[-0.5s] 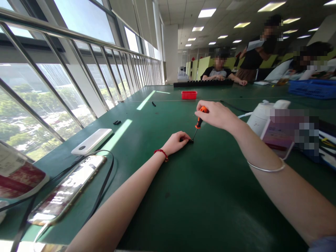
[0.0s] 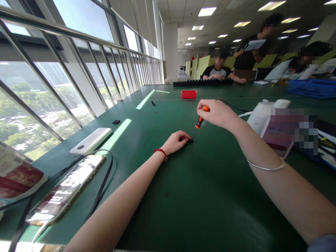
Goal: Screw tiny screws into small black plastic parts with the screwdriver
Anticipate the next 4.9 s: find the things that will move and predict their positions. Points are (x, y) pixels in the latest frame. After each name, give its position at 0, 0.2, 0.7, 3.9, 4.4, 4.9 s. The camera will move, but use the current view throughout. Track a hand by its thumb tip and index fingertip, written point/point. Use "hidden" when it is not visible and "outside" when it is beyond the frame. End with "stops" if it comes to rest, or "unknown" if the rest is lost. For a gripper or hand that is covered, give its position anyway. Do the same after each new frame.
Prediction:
orange and black screwdriver: (200, 121) (200, 121) (199, 121) hidden (197, 137) (196, 137)

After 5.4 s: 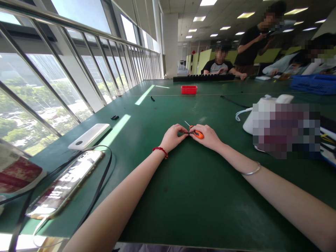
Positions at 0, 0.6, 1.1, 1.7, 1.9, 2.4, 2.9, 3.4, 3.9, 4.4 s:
orange and black screwdriver: (196, 132) (200, 129) (197, 132) (197, 134) (197, 134) (197, 134) (197, 135) (197, 135) (196, 135) (196, 141)
small black plastic part: (187, 133) (184, 135) (119, 129) (119, 130) (120, 129) (120, 129) (120, 129) (121, 129) (121, 129) (124, 130)
left hand: (187, 134)/(187, 134) (184, 136)/(184, 136) (122, 130)/(120, 129) (120, 130)/(118, 129) (120, 130)/(118, 129) (120, 129)/(119, 129) (120, 130)/(119, 130) (121, 129)/(119, 129) (121, 130)/(119, 130) (126, 130)/(123, 130)
right hand: (191, 135)/(190, 134) (195, 130)/(194, 130) (193, 135)/(192, 135) (193, 137)/(191, 136) (193, 137)/(191, 137) (193, 137)/(191, 137) (193, 138)/(191, 137) (193, 138)/(191, 137) (193, 138)/(191, 137) (190, 142)/(189, 139)

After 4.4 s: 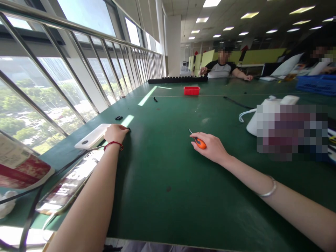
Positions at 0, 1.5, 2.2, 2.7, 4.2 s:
orange and black screwdriver: (198, 141) (218, 143) (218, 144) (210, 122) (204, 118)
small black plastic part: (128, 130) (191, 138) stops
left hand: (129, 130)/(127, 130) (189, 139)/(193, 139) (189, 139)/(193, 140) (190, 138)/(193, 138) (197, 139)/(188, 120)
right hand: (193, 142)/(192, 139) (213, 142)/(214, 145) (213, 142)/(215, 145) (210, 121)/(214, 115) (201, 104)/(204, 112)

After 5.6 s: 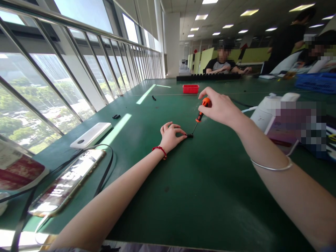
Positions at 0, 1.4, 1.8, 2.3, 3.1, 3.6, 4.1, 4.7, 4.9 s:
right hand: (199, 106)/(198, 103) (197, 107)/(200, 107) (197, 108)/(198, 106) (195, 108)/(199, 105) (195, 106)/(200, 110) stops

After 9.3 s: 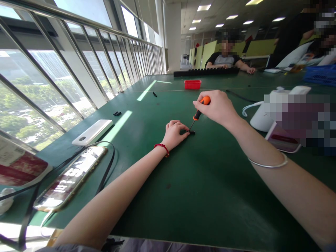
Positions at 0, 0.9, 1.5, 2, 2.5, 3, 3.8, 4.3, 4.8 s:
right hand: (195, 104)/(199, 108) (191, 102)/(196, 106) (194, 104)/(197, 105) (194, 108)/(195, 103) (194, 108)/(195, 105) (190, 103)/(196, 110) (189, 103)/(194, 108) (193, 105)/(194, 102) (197, 103)/(197, 102)

